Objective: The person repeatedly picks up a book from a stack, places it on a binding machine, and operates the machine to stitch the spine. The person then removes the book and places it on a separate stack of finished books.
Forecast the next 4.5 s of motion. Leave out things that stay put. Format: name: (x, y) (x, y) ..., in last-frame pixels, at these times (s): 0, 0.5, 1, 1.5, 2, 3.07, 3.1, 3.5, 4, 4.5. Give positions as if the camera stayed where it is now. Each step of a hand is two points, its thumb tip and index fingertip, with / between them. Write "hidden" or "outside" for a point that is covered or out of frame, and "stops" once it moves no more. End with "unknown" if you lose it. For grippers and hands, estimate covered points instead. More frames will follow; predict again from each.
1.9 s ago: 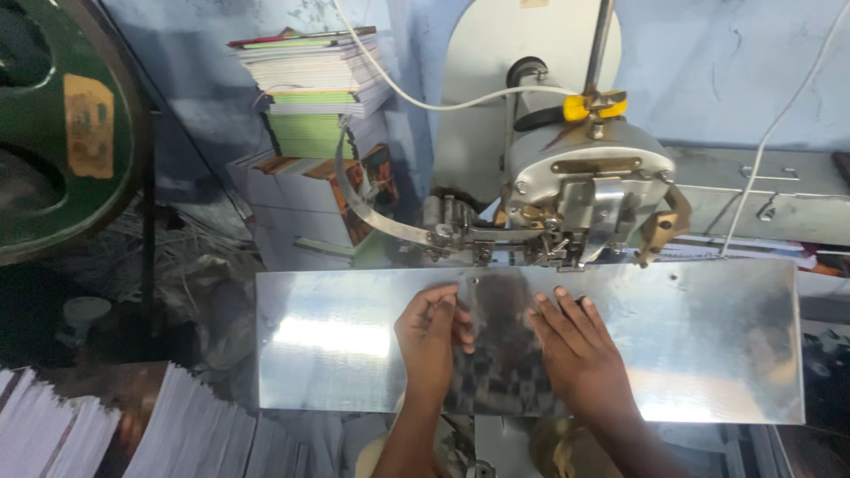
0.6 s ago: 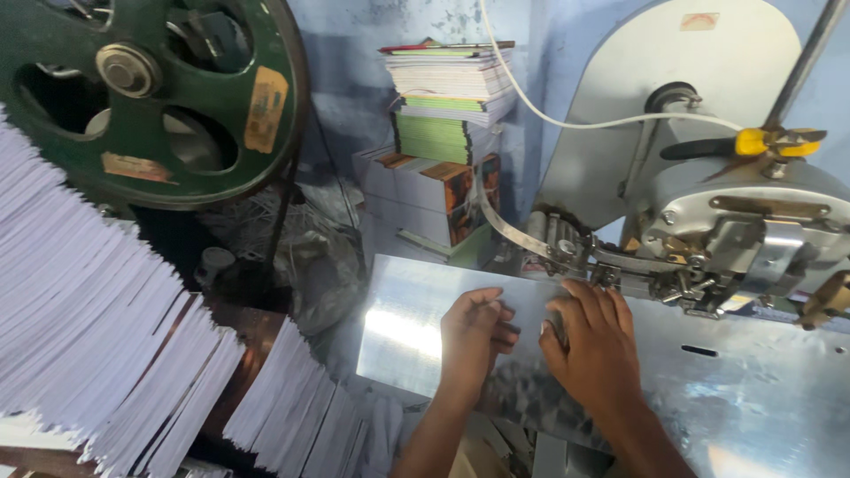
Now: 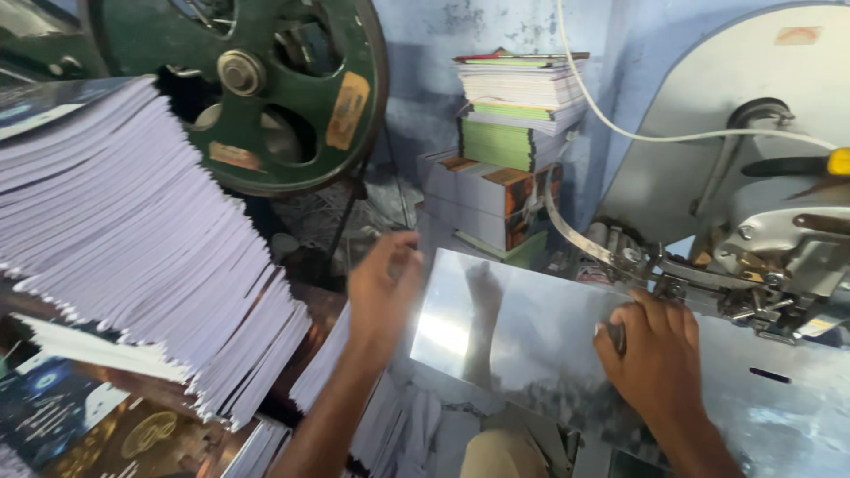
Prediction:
notebook with dark blue and white printed cover: (56, 105) (56, 105) (56, 105) outside outside outside outside outside (95, 246) (251, 249)
left hand: (415, 258)/(411, 237) (232, 178)/(216, 151) (98, 153)/(71, 116) (93, 153)/(80, 155) (89, 175)/(90, 185) (162, 271)/(150, 232) (164, 274)/(150, 234) (205, 298)/(153, 270) (87, 287)/(78, 258) (224, 280)/(217, 255)
right hand: (600, 329)/(619, 319) (598, 328)/(618, 323) (599, 327)/(620, 323) (600, 331)/(621, 329) (551, 348)/(561, 332) (303, 179)/(273, 209) (297, 178)/(266, 211) (281, 225)/(271, 222) (332, 268)/(333, 240) (411, 304)/(406, 276)

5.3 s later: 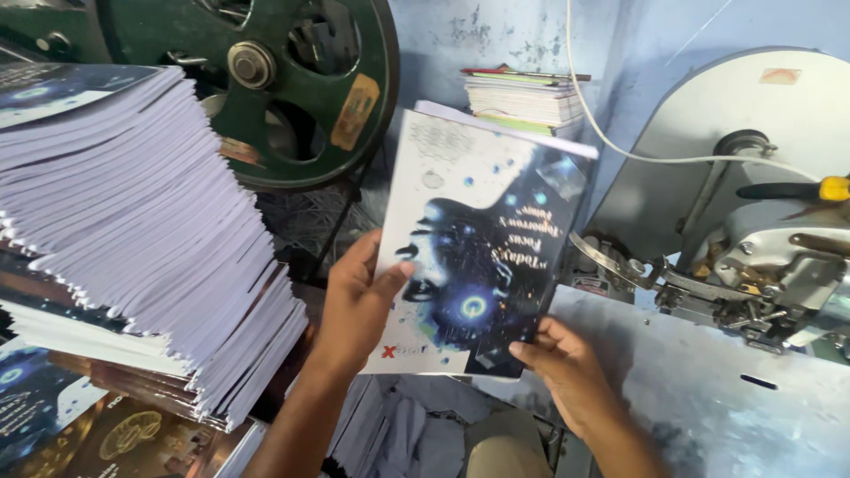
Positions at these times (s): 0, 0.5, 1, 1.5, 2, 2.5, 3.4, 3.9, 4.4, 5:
notebook with dark blue and white printed cover: (475, 246) (544, 282) (592, 312) (624, 354) (655, 385) (664, 380) (669, 386) (666, 384) (663, 385) (683, 381)
left hand: (413, 265)/(411, 232) (479, 282)/(493, 251) (542, 290)/(560, 268) (592, 315)/(623, 287) (638, 337)/(697, 306) (662, 345)/(690, 308) (668, 342)/(688, 317) (602, 326)/(590, 290) (554, 333)/(552, 317) (560, 384)/(568, 362)
right hand: (517, 348)/(514, 327) (605, 342)/(599, 318) (683, 366)/(676, 355) (681, 431)/(676, 415) (707, 451)/(707, 429) (712, 454)/(708, 438) (711, 459)/(709, 449) (713, 459)/(708, 451) (717, 456)/(712, 444) (740, 458)/(735, 434)

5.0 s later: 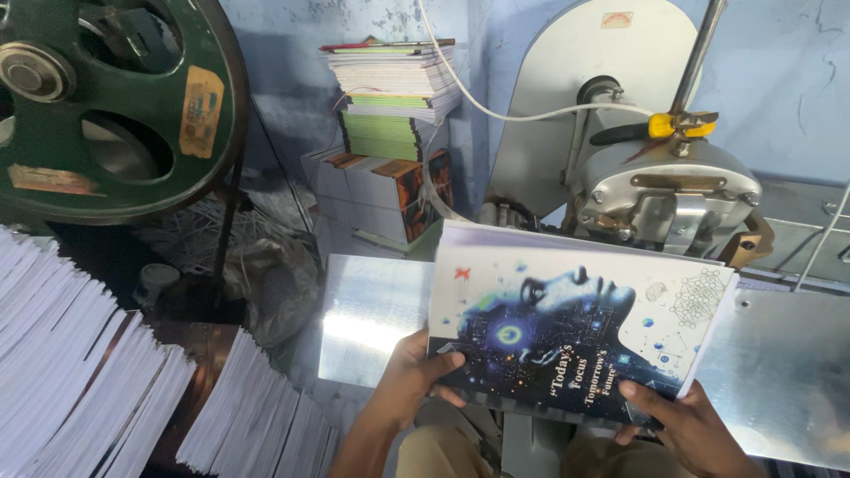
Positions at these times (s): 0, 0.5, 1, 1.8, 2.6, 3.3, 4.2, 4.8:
notebook with dark blue and white printed cover: (571, 325) (578, 337) (583, 343) (575, 339) (568, 344) (507, 365) (317, 306) (368, 318)
left hand: (461, 357)/(468, 333) (457, 358)/(465, 338) (449, 356)/(459, 341) (426, 351)/(437, 339) (382, 332)/(405, 314) (356, 315)/(360, 299) (189, 303)/(201, 288) (281, 264)/(287, 257)
right hand: (626, 383)/(623, 361) (655, 387)/(696, 318) (679, 429)/(671, 396) (695, 410)/(705, 367) (714, 422)/(709, 366) (650, 375)/(638, 361) (422, 357)/(407, 335) (452, 295)/(445, 292)

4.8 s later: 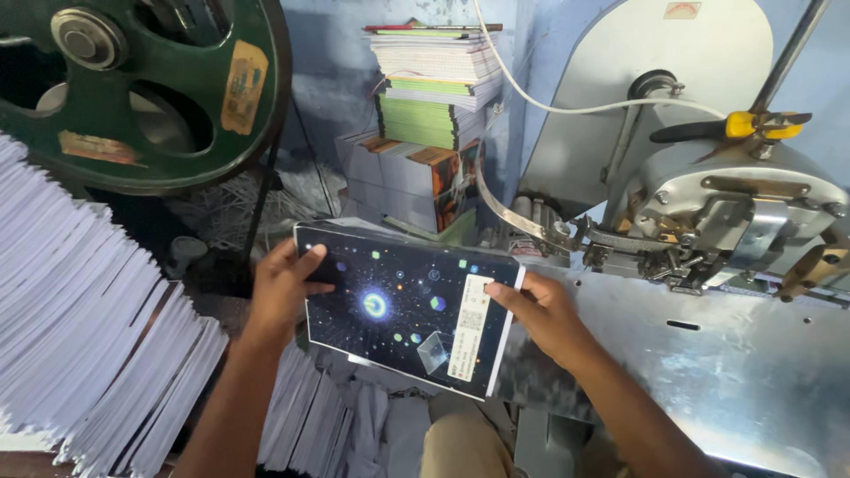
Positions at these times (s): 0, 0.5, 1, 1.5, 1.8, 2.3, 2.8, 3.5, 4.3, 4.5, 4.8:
notebook with dark blue and white printed cover: (405, 308) (437, 321) (471, 330) (508, 339) (534, 345) (563, 350) (597, 355) (615, 360) (618, 361) (625, 361) (645, 364)
left hand: (320, 247)/(325, 240) (367, 250)/(368, 251) (400, 259)/(377, 243) (435, 269)/(411, 252) (456, 273)/(432, 257) (482, 276)/(457, 259) (515, 285)/(503, 260) (530, 287)/(516, 259) (532, 288)/(518, 269) (537, 299)/(529, 275) (555, 301)/(547, 274)
right hand: (494, 291)/(485, 287) (515, 284)/(540, 311) (547, 293)/(580, 322) (594, 303)/(630, 335) (624, 310)/(662, 347) (654, 313)/(692, 348) (694, 325)/(741, 339) (716, 332)/(733, 289) (718, 331)/(735, 289) (724, 329)/(738, 288) (719, 336)/(733, 282)

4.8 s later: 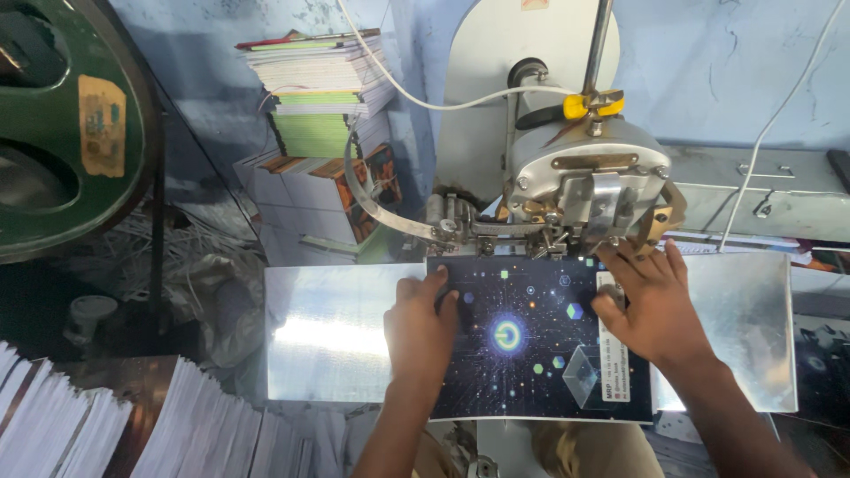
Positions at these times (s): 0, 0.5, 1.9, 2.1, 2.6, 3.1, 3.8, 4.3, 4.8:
notebook with dark blue and white printed cover: (539, 339) (561, 338) (586, 339) (588, 340) (597, 341) (619, 340) (645, 340) (653, 340) (658, 339)
left hand: (453, 296)/(442, 271) (474, 296)/(464, 270) (500, 296)/(490, 272) (502, 296)/(492, 272) (512, 298)/(500, 274) (532, 298)/(519, 273) (555, 306)/(545, 272) (563, 308)/(551, 274) (569, 309)/(556, 273)
right hand: (600, 299)/(603, 248) (604, 300)/(608, 251) (631, 301)/(636, 248) (633, 301)/(638, 249) (631, 294)/(653, 251) (611, 298)/(608, 250) (635, 300)/(624, 252) (645, 300)/(633, 253) (650, 299)/(637, 253)

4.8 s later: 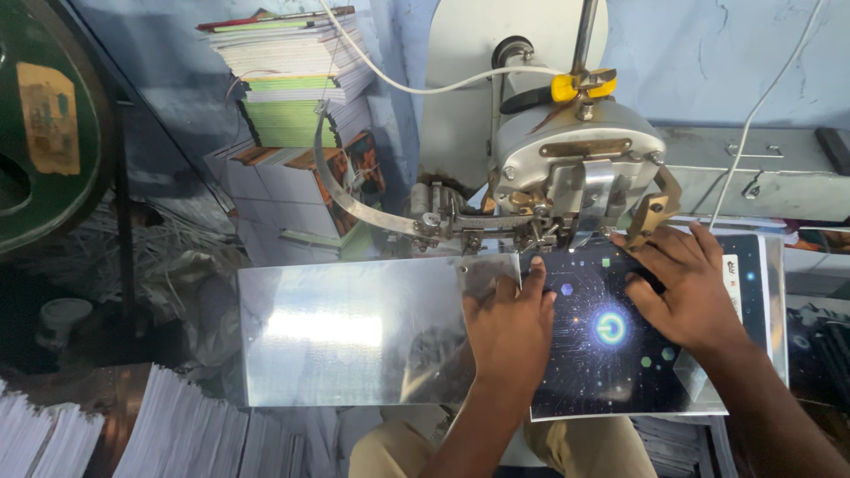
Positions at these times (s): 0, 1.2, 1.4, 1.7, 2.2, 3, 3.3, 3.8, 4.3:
notebook with dark blue and white printed cover: (641, 327) (644, 323) (645, 324) (644, 326) (650, 326) (704, 310) (737, 300) (827, 264) outside
left hand: (551, 299)/(538, 262) (551, 295)/(538, 261) (551, 296)/(537, 261) (550, 297)/(537, 261) (556, 308)/(542, 260) (564, 328)/(545, 270) stops
right hand: (633, 286)/(620, 239) (633, 283)/(620, 235) (630, 282)/(617, 235) (631, 284)/(618, 238) (665, 292)/(643, 228) (732, 267)/(722, 238) (783, 253)/(788, 242) outside outside

